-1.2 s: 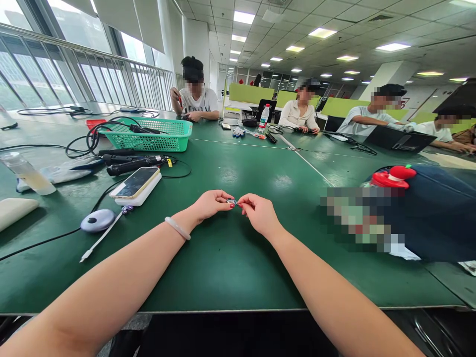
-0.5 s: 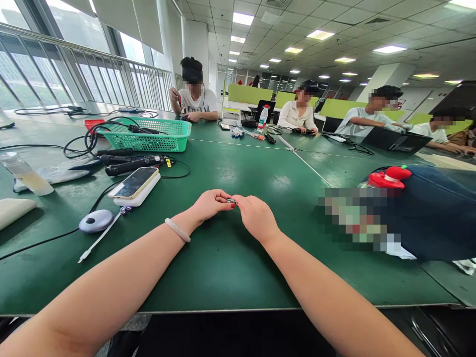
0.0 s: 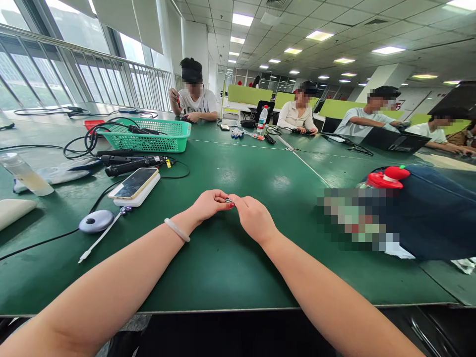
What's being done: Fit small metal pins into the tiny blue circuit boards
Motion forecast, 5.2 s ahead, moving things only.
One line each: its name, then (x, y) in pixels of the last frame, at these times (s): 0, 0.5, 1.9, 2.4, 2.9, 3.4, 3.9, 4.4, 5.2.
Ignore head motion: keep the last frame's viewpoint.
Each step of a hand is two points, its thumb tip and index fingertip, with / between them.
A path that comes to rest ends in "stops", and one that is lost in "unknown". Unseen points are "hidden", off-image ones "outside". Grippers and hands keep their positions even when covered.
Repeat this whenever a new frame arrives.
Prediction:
left hand: (235, 207)/(229, 201) (233, 208)/(232, 203) (236, 208)/(232, 201) (235, 207)/(237, 199) (233, 207)/(237, 202) (232, 206)/(236, 203) (231, 206)/(236, 204) (235, 210)/(241, 204) (168, 187)/(170, 185)
right hand: (239, 204)/(230, 197) (239, 204)/(230, 195) (238, 203)/(230, 189) (237, 206)/(238, 190) (237, 209)/(236, 190) (236, 209)/(235, 189) (235, 209)/(234, 190) (233, 210)/(230, 193) (241, 204)/(238, 190)

